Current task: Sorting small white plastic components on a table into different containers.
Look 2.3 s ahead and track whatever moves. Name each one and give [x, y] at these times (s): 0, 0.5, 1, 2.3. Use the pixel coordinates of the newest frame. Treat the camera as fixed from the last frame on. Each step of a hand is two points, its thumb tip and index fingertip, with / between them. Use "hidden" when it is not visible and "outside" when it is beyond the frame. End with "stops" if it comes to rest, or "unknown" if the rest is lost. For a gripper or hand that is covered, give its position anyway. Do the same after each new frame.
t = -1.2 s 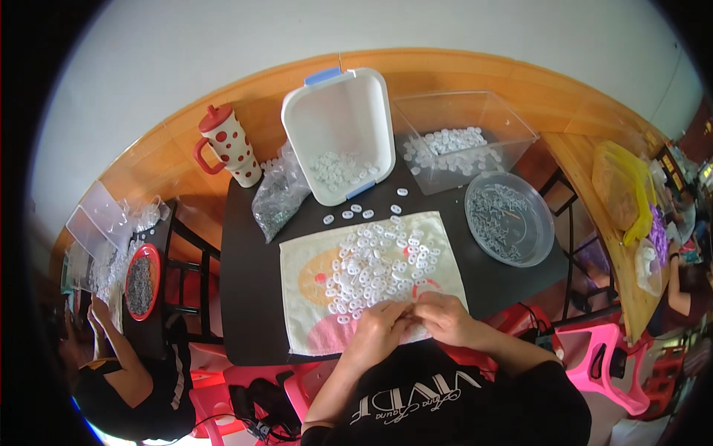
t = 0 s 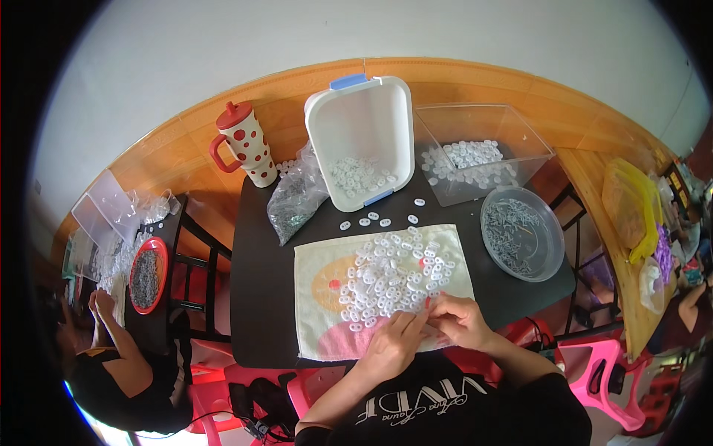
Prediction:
small stack of white plastic components: [429, 329] [421, 334] [464, 203] hidden
right hand: [433, 322]/[432, 322] [426, 329]/[429, 329] [473, 208]/[474, 206] [380, 284]/[373, 276]

